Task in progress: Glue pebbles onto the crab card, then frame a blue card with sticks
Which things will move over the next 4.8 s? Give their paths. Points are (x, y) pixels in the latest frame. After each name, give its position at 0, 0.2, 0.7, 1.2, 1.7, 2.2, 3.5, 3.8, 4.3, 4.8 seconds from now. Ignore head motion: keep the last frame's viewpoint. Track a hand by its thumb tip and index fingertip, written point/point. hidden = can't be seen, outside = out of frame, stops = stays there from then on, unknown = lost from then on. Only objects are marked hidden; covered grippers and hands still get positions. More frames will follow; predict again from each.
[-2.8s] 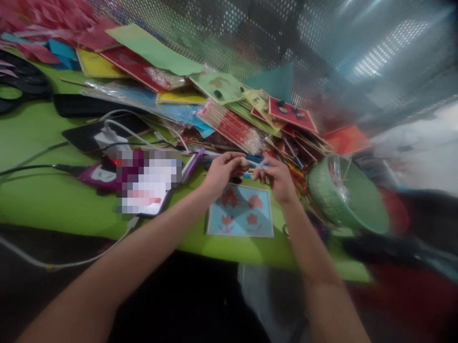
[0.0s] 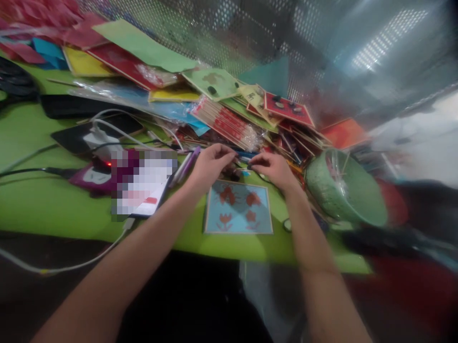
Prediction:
left hand: (239, 155)/(234, 156) (233, 150)/(230, 151) (228, 147)/(227, 148) (228, 148)/(227, 149) (231, 148)/(229, 149) (230, 149)/(228, 149) (250, 167)/(244, 164) stops
right hand: (250, 168)/(247, 165) (250, 174)/(247, 172) (248, 172)/(246, 171) (257, 163)/(258, 162) (304, 281)/(291, 283) (265, 175)/(262, 172) (245, 163)/(247, 160) (248, 164)/(246, 162) (248, 165)/(247, 161) (250, 166)/(247, 166)

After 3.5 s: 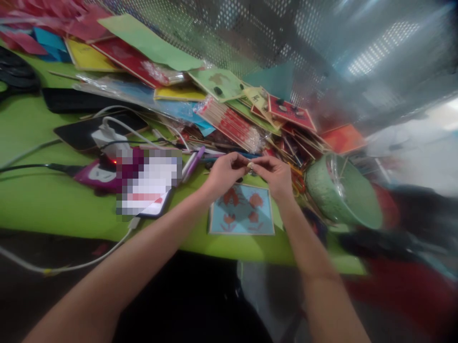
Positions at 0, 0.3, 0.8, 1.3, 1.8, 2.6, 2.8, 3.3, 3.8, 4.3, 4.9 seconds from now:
pale yellow pebble: (249, 166) (250, 167) (250, 167) (249, 168) (249, 168) (241, 160) (240, 158) hidden hidden hidden hidden
left hand: (255, 169)/(249, 166) (255, 171)/(249, 167) (253, 171)/(249, 167) (252, 170)/(247, 168) (249, 170)/(246, 168) (245, 163)/(241, 160) (241, 161)/(239, 159) (236, 168)/(241, 168) (234, 165)/(241, 164) (229, 153)/(235, 153) (229, 153)/(235, 151)
right hand: (251, 165)/(251, 162) (253, 166)/(251, 164) (253, 167)/(251, 162) (254, 167)/(251, 167) (254, 167)/(252, 167) (280, 190)/(283, 179) (281, 182)/(276, 177) (254, 176)/(253, 175) (253, 173)/(250, 172) (251, 162)/(249, 163) (246, 160)/(244, 159)

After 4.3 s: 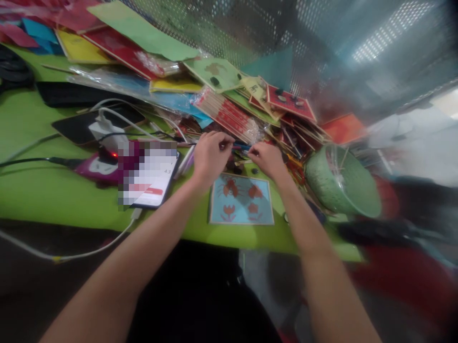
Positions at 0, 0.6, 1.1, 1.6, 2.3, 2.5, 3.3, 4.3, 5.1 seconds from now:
white pebble: hidden hidden hidden hidden hidden (244, 153) (254, 162) stops
left hand: (228, 145)/(234, 145) (228, 145)/(234, 144) (228, 142)/(233, 141) (226, 148)/(229, 146) (230, 157)/(235, 158) (244, 156)/(242, 151) (257, 164)/(254, 154) (257, 165)/(255, 159) (262, 165)/(257, 155)
right hand: (250, 155)/(249, 156) (246, 153)/(243, 152) (289, 201)/(289, 200) (292, 226)/(289, 221) (252, 167)/(251, 166) (255, 165)/(254, 162) (255, 167)/(258, 164) (255, 166)/(256, 166) (270, 171)/(270, 159)

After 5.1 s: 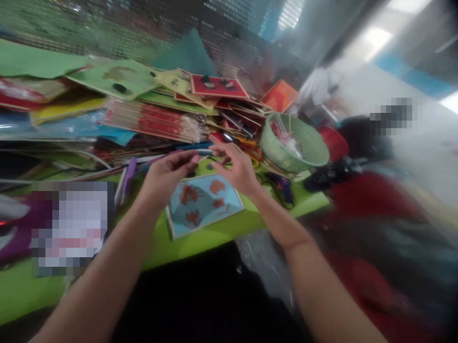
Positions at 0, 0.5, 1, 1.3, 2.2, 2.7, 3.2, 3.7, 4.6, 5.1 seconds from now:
blue hot glue gun: (280, 184) (283, 186) (317, 172) (293, 153) (232, 160) stops
white pebble: (195, 159) (191, 156) (185, 154) (186, 154) (189, 158) stops
left hand: (203, 161)/(199, 153) (196, 157)/(193, 152) (187, 156)/(188, 152) (185, 155)/(189, 152) (188, 157)/(192, 153) stops
right hand: (216, 163)/(210, 152) (282, 190)/(290, 182) (301, 187)/(303, 179) (281, 169)/(279, 161) (235, 170)/(230, 175) stops

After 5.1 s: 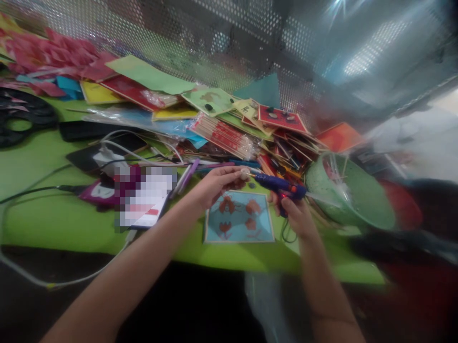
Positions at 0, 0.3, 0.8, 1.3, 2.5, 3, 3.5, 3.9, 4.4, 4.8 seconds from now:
blue hot glue gun: (281, 187) (280, 188) (280, 188) (280, 188) (309, 183) (308, 183) (308, 182) stops
left hand: (245, 173)/(247, 171) (245, 174)/(247, 171) (245, 173)/(247, 171) (243, 173)/(247, 170) (230, 198)/(233, 195) (231, 201)/(231, 198) (230, 201)/(231, 199) (232, 202)/(232, 201) (226, 202)/(230, 198) (222, 209)/(232, 204)
right hand: (282, 198)/(274, 203) (281, 199)/(272, 204) (281, 199)/(273, 203) (281, 200)/(273, 204) (319, 194)/(292, 201) (319, 194)/(291, 201) (317, 194)/(291, 202) (319, 193)/(291, 201) stops

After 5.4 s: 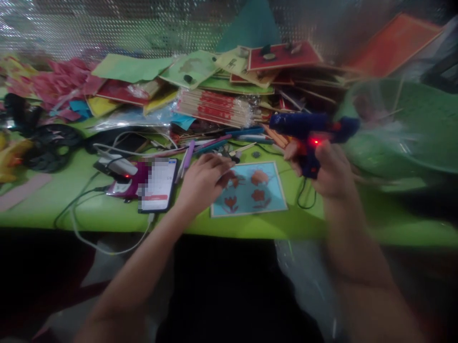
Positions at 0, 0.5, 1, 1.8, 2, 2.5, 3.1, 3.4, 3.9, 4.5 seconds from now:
blue hot glue gun: (311, 129) (315, 128) (310, 128) (285, 143) (284, 142) (289, 139) (285, 141) stops
left hand: (230, 173)/(236, 166) (239, 153)/(237, 158) (245, 137)/(248, 136) (233, 135)/(239, 129) (236, 135)/(241, 131) (241, 136)/(243, 134) stops
right hand: (323, 139)/(291, 154) (329, 138)/(296, 155) (321, 139)/(292, 152) (286, 153)/(277, 162) (285, 154)/(277, 162) (289, 152)/(279, 157) (284, 153)/(277, 162) (282, 154)/(279, 164) stops

